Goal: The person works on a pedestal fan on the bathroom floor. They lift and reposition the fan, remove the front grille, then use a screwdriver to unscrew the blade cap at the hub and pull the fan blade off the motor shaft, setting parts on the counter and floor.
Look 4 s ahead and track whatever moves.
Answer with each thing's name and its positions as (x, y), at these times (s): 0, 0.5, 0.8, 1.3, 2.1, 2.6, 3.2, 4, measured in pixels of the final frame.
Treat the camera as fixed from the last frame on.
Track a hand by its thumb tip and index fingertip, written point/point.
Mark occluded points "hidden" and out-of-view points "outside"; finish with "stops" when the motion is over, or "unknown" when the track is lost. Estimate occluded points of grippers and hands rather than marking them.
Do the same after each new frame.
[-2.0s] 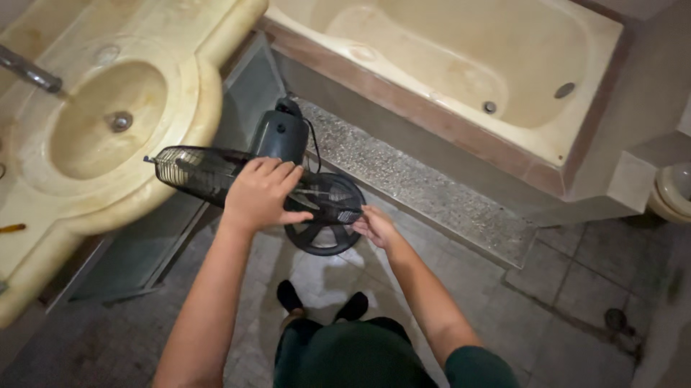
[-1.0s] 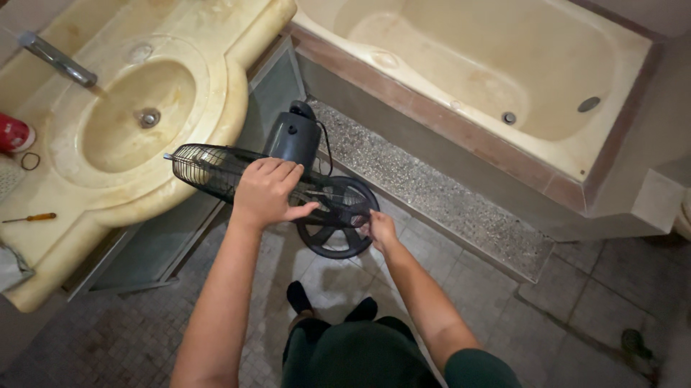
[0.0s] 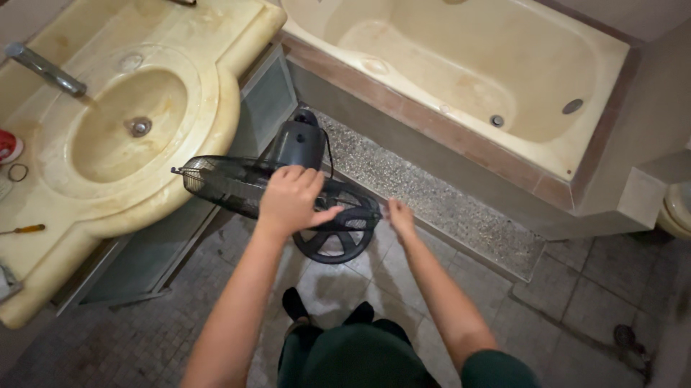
black pedestal fan: (296, 151) (291, 165) (256, 162) (204, 140) (252, 113) (261, 115) (257, 111) (257, 117)
round wire front fan grille: (270, 207) (252, 227) (206, 219) (119, 186) (200, 143) (213, 142) (207, 136) (207, 149)
left hand: (339, 209)/(320, 178) (326, 216)/(320, 189) (156, 182)/(141, 151) (98, 169)/(103, 150) (161, 118)/(178, 137) (177, 135)/(187, 146) (167, 134)/(188, 130) (153, 137)/(175, 142)
right hand: (388, 187)/(382, 198) (331, 226)/(332, 196) (297, 207)/(294, 182) (25, 171)/(19, 142) (108, 133)/(114, 108) (103, 129)/(112, 106) (101, 125)/(112, 104) (101, 133)/(117, 111)

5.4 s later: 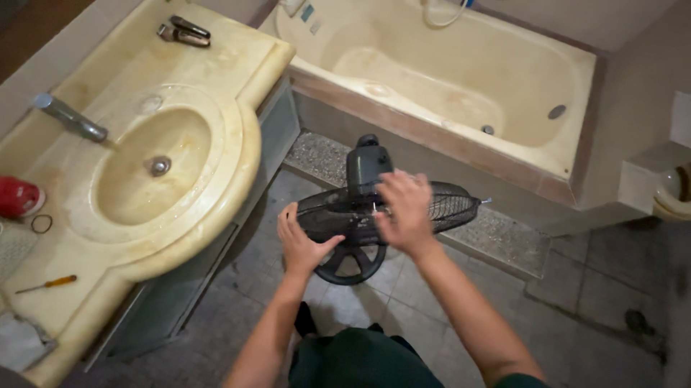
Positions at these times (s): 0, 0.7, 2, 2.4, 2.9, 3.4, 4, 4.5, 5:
black pedestal fan: (366, 175) (375, 184) (365, 200) stops
round wire front fan grille: (373, 226) (401, 238) outside outside outside (653, 154) (619, 129) (604, 132) (599, 136)
left hand: (342, 236)/(295, 203) (349, 241)/(290, 209) (425, 298)/(420, 296) (522, 309)/(531, 316) (571, 242)/(564, 223) (555, 167)/(547, 163) (539, 153)/(537, 144) (528, 156)/(527, 148) (530, 154)/(527, 147)
right hand: (373, 211)/(380, 185) (495, 201)/(502, 180) outside outside outside (649, 222)/(664, 212) (617, 187)/(625, 179) (601, 185)/(610, 175) (598, 190)/(603, 183)

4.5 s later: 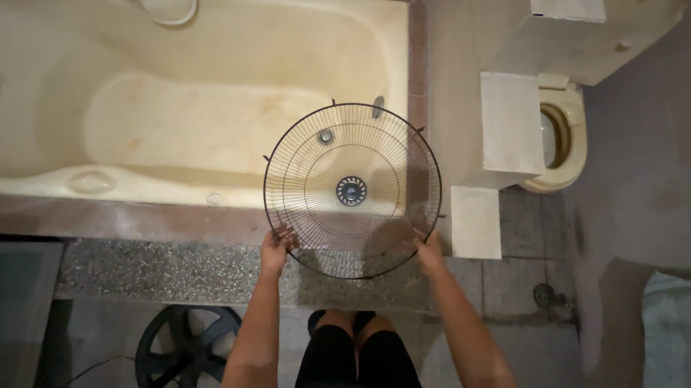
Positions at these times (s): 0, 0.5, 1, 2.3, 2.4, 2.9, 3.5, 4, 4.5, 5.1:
round wire front fan grille: (351, 191) (350, 195) (348, 200) (256, 323) stops
left hand: (290, 227)/(288, 212) (292, 224)/(288, 210) (281, 244)/(255, 223) outside outside unknown
right hand: (412, 231)/(421, 208) (413, 235)/(420, 215) (410, 250)/(424, 217) unknown

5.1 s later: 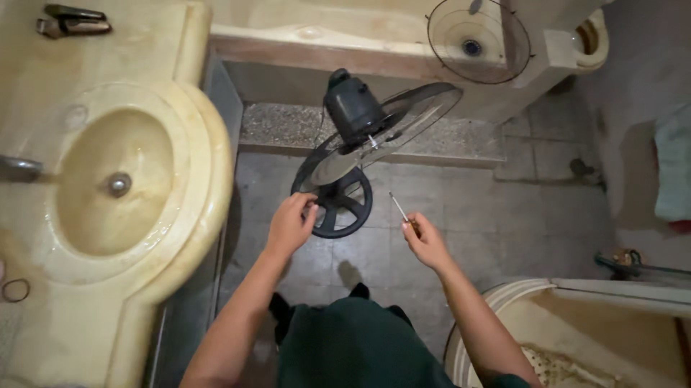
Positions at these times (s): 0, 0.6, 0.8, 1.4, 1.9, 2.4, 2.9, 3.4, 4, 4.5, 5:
small yellow-handled screwdriver: (404, 214) (395, 182) (399, 178) (394, 177) (385, 177) (383, 178) (380, 175) (378, 165) (378, 159) (383, 168) (378, 164)
left hand: (315, 208)/(313, 200) (335, 175)/(337, 176) (339, 170)/(334, 169) (363, 156)/(365, 145) (361, 158)/(361, 151) (360, 159)/(361, 154) (359, 159)/(358, 153) (359, 152)/(360, 149) (360, 149)/(359, 149) (358, 145)/(357, 145) (359, 145)/(357, 143)
right hand: (402, 224)/(401, 225) (395, 190)/(396, 196) (396, 184)/(397, 188) (394, 183)/(387, 166) (386, 183)/(379, 166) (384, 184)/(377, 167) (381, 177)/(373, 164) (381, 163)/(371, 155) (381, 168)/(374, 151) (381, 156)/(371, 170) (374, 163)/(377, 166)

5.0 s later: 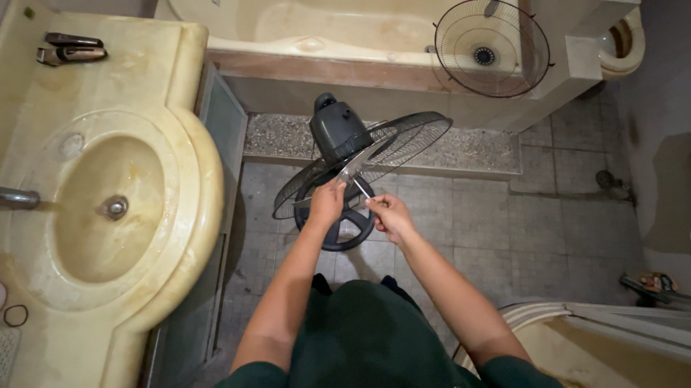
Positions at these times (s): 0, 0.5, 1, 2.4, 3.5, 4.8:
small yellow-handled screwdriver: (367, 196) (372, 208) (367, 203) (373, 210) (371, 215) (367, 217)
right hand: (362, 197)/(366, 200) (368, 194)/(356, 212) (357, 203)/(368, 206) (370, 194)/(356, 208) (365, 200)/(356, 215) (359, 206)/(354, 213)

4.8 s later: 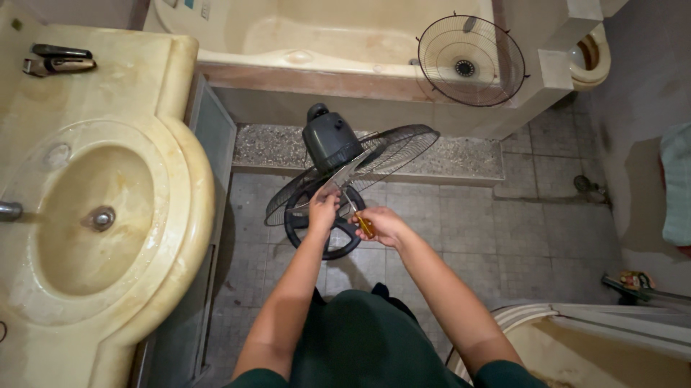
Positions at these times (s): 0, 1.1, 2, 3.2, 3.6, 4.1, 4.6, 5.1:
black pedestal fan: (331, 145) (331, 146) (309, 188) stops
small yellow-handled screwdriver: (361, 219) (358, 209) (357, 217) outside (91, 387) (80, 361) (73, 370) (68, 376)
left hand: (337, 183)/(339, 174) (344, 180)/(338, 169) (345, 235)/(332, 224) outside/(150, 385) (106, 378)/(89, 374) (87, 377)/(75, 371) outside/(89, 378) outside/(81, 378)
right hand: (352, 208)/(347, 215) (349, 213)/(362, 206) (354, 220)/(359, 218) outside outside (78, 372)/(76, 366) (72, 378)/(72, 372) (67, 383)/(70, 375)

